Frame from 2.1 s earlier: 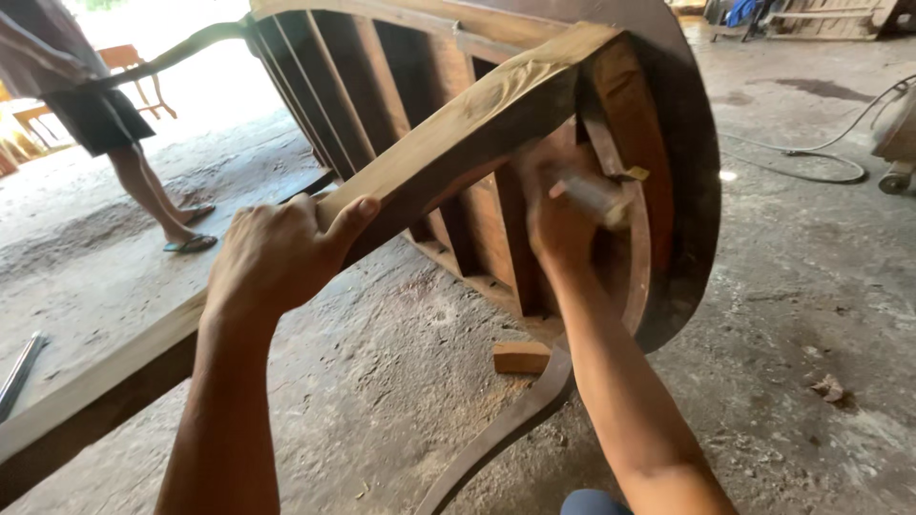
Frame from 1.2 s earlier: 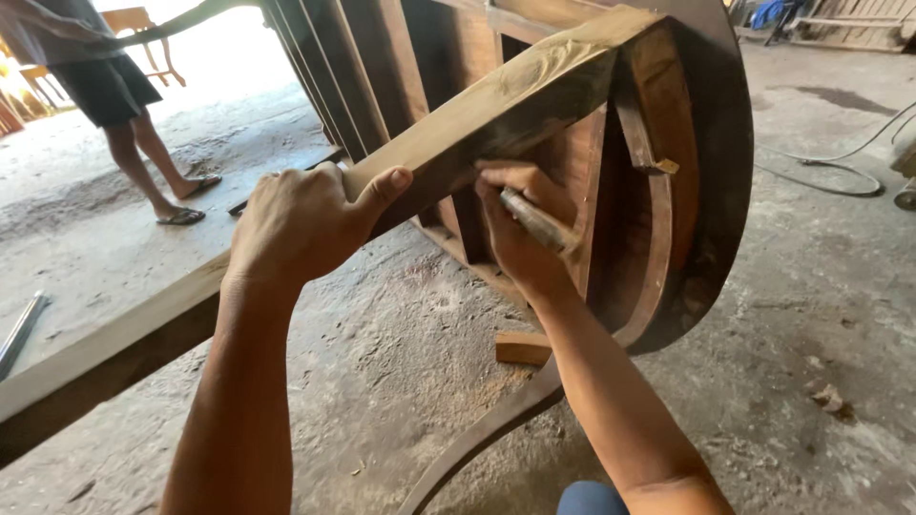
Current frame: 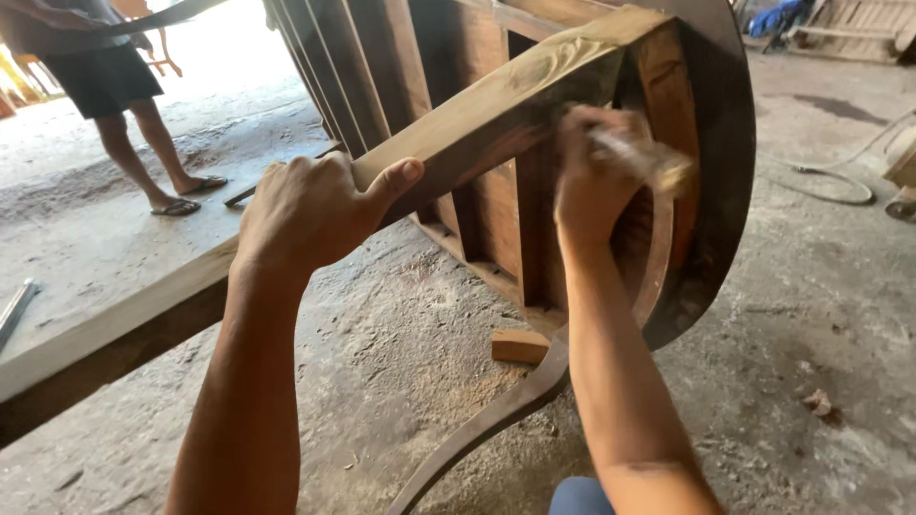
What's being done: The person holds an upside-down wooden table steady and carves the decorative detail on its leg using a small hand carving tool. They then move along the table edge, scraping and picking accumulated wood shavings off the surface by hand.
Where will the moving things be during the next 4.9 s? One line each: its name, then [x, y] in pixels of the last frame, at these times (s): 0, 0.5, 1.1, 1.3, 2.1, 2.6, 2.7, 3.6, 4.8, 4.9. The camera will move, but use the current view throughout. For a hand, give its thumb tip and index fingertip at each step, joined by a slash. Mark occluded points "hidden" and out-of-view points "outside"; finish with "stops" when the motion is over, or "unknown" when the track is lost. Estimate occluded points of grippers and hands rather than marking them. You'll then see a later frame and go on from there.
small wooden-handled carving knife: [630, 154] [638, 166] [658, 150] [599, 184] [661, 158] [624, 167] [666, 140] [682, 277] [626, 234] [622, 235]
left hand: [411, 175]/[341, 231] [446, 165]/[388, 230] [455, 159]/[388, 220] [460, 156]/[390, 216] [449, 171]/[373, 231] [439, 168]/[369, 228] [442, 172]/[368, 231] [363, 204]/[348, 238] [553, 83]/[525, 128] [553, 85]/[524, 129]
right hand: [587, 104]/[585, 103] [573, 142]/[582, 147] [584, 99]/[594, 105] [530, 145]/[547, 140] [589, 123]/[601, 123] [562, 129]/[575, 125] [603, 106]/[611, 107] [619, 242]/[618, 248] [573, 194]/[567, 199] [576, 191]/[574, 197]

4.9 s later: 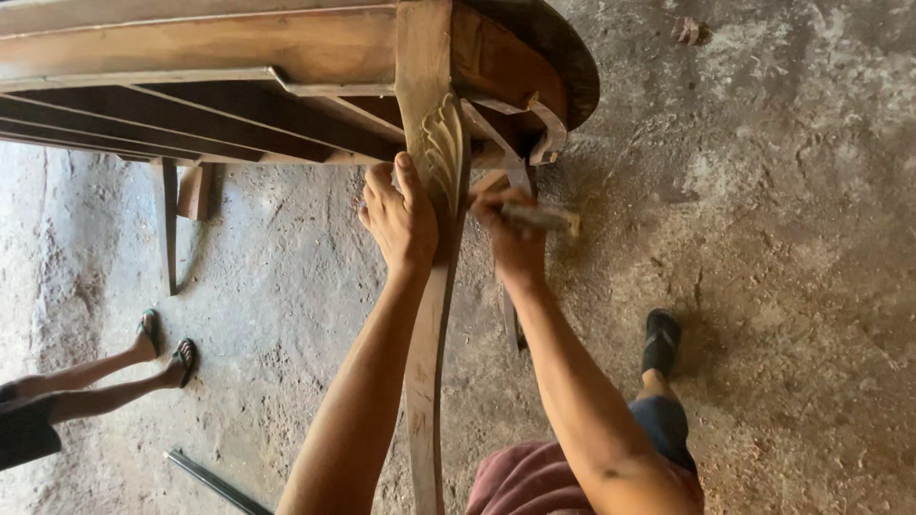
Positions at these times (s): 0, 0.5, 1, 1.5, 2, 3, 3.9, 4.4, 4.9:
small wooden-handled carving knife: [530, 215] [521, 213] [524, 157] [526, 186] [524, 138] [533, 166] [532, 231] [528, 230] [535, 216]
left hand: [402, 159]/[396, 171] [398, 169]/[393, 183] [398, 176]/[391, 187] [402, 176]/[394, 190] [402, 176]/[393, 188] [404, 174]/[391, 185] [403, 172]/[394, 187] [400, 171]/[396, 195] [402, 167]/[397, 187]
right hand: [480, 207]/[482, 211] [472, 199]/[473, 200] [479, 174]/[480, 174] [477, 176]/[472, 178] [481, 157]/[480, 154] [483, 175]/[484, 176] [478, 219]/[480, 221] [478, 213]/[480, 217] [475, 204]/[479, 207]

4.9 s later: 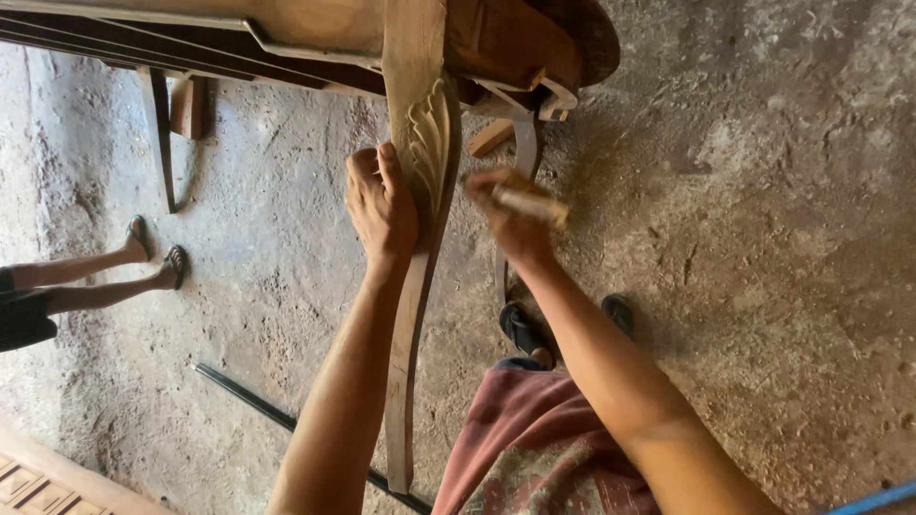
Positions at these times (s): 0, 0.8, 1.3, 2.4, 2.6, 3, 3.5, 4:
small wooden-handled carving knife: [521, 202] [505, 213] [507, 223] [535, 172] [511, 221] [512, 213] [535, 141] [513, 178]
right hand: [460, 184]/[464, 186] [471, 186]/[465, 184] [452, 215]/[454, 210] [476, 172]/[478, 172] [463, 176]/[463, 176] [464, 167]/[467, 171] [473, 140]/[473, 143] [470, 156]/[471, 154]

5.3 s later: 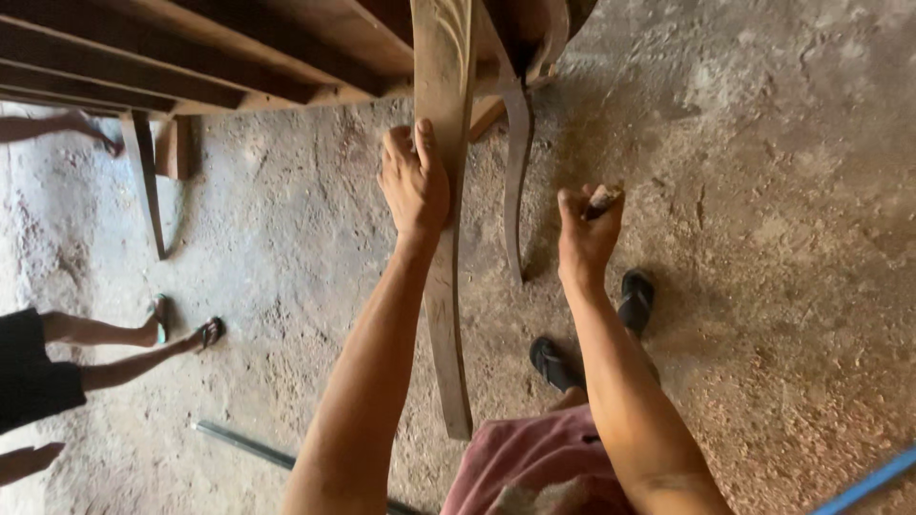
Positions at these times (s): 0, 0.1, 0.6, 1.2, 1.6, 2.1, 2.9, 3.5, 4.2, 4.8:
small wooden-handled carving knife: [597, 205] [598, 179] [526, 108] [529, 143] [522, 123] [519, 178] [519, 208] [518, 266] [535, 206] [519, 250]
left hand: [422, 125]/[409, 132] [426, 123]/[413, 132] [423, 123]/[417, 135] [407, 129]/[413, 133] [400, 130]/[411, 128] [400, 131]/[408, 130] [402, 130]/[408, 136] [408, 130]/[411, 140] stops
right hand: [568, 188]/[585, 193] [574, 171]/[583, 175] [578, 90]/[562, 117] [552, 153]/[547, 167] [563, 125]/[558, 144] [543, 166]/[544, 175] [542, 194]/[545, 203] [544, 226]/[546, 239] [504, 211]/[510, 195] [507, 233]/[497, 242]

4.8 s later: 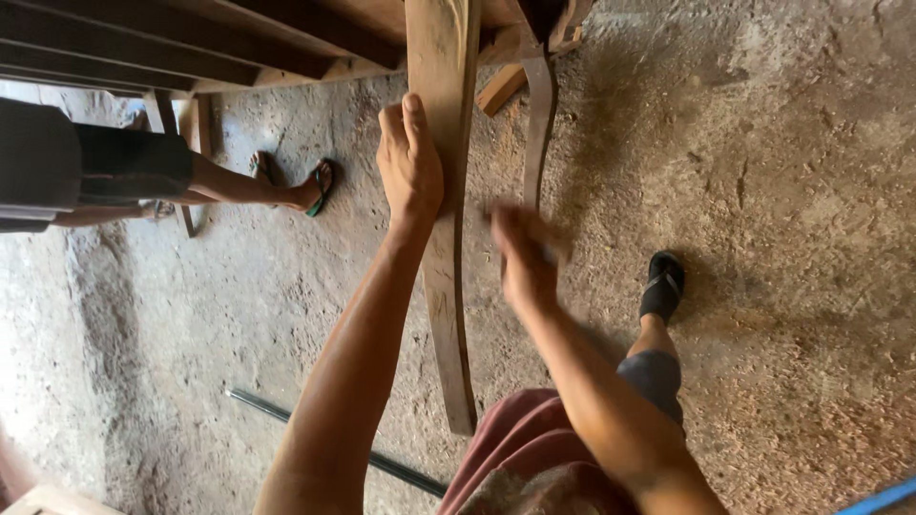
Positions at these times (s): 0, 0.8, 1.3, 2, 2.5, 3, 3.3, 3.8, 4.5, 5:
small wooden-handled carving knife: [530, 233] [529, 223] [528, 242] [533, 191] [528, 217] [555, 163] [530, 178] [531, 277] [528, 246] [525, 304]
left hand: [410, 100]/[415, 114] [408, 101]/[414, 115] [405, 101]/[415, 119] [387, 110]/[412, 109] [396, 108]/[414, 117] [403, 105]/[415, 117] [403, 108]/[416, 119] [407, 108]/[413, 115] [404, 96]/[412, 107] [413, 87]/[415, 99]
right hand: [516, 215]/[506, 224] [509, 217]/[496, 219] [502, 221]/[487, 222] [513, 159]/[501, 158] [507, 150]/[497, 154] [516, 129]/[510, 151] [512, 131]/[494, 130] [498, 252]/[483, 240] [507, 250]/[498, 253] [496, 297]/[494, 293]

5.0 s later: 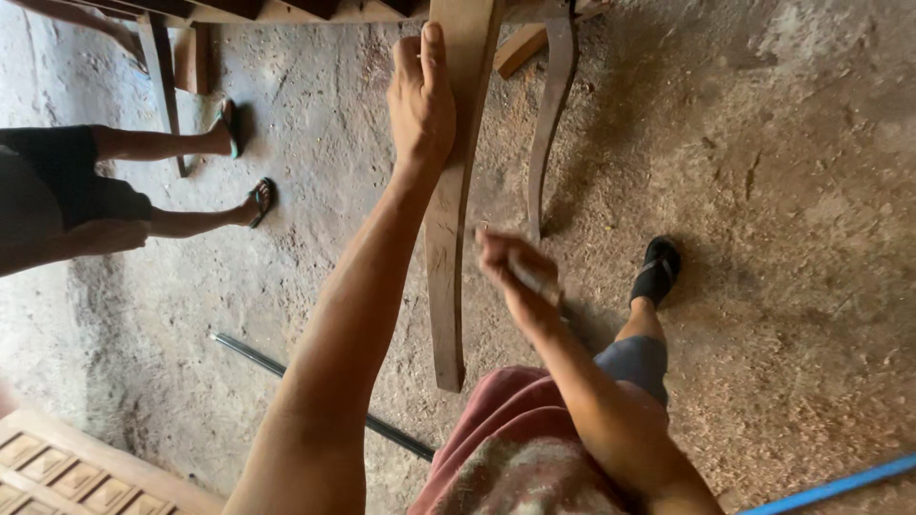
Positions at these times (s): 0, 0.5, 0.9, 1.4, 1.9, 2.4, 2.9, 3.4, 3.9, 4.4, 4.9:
small wooden-handled carving knife: [524, 272] [743, 288] [683, 361] [602, 261] [645, 228] [541, 331] [620, 371] [641, 351] [711, 254] [724, 28] outside
left hand: [430, 22]/[430, 40] [454, 258]/[441, 250] [398, 361]/[412, 372] [473, 309]/[450, 290] [444, 314]/[446, 320] [413, 300]/[419, 294] [475, 217]/[456, 192] [472, 137]/[442, 127] [462, 147]/[431, 130] [463, 89]/[429, 74] outside/[397, 2]
right hand: [494, 262]/[493, 258] [701, 274]/[701, 269] [639, 344]/[642, 323] [562, 285]/[560, 261] [609, 247]/[609, 231] [513, 322]/[521, 297] [590, 363]/[602, 344] [619, 349]/[622, 334] [675, 251]/[679, 235] [688, 46]/[686, 29] outside

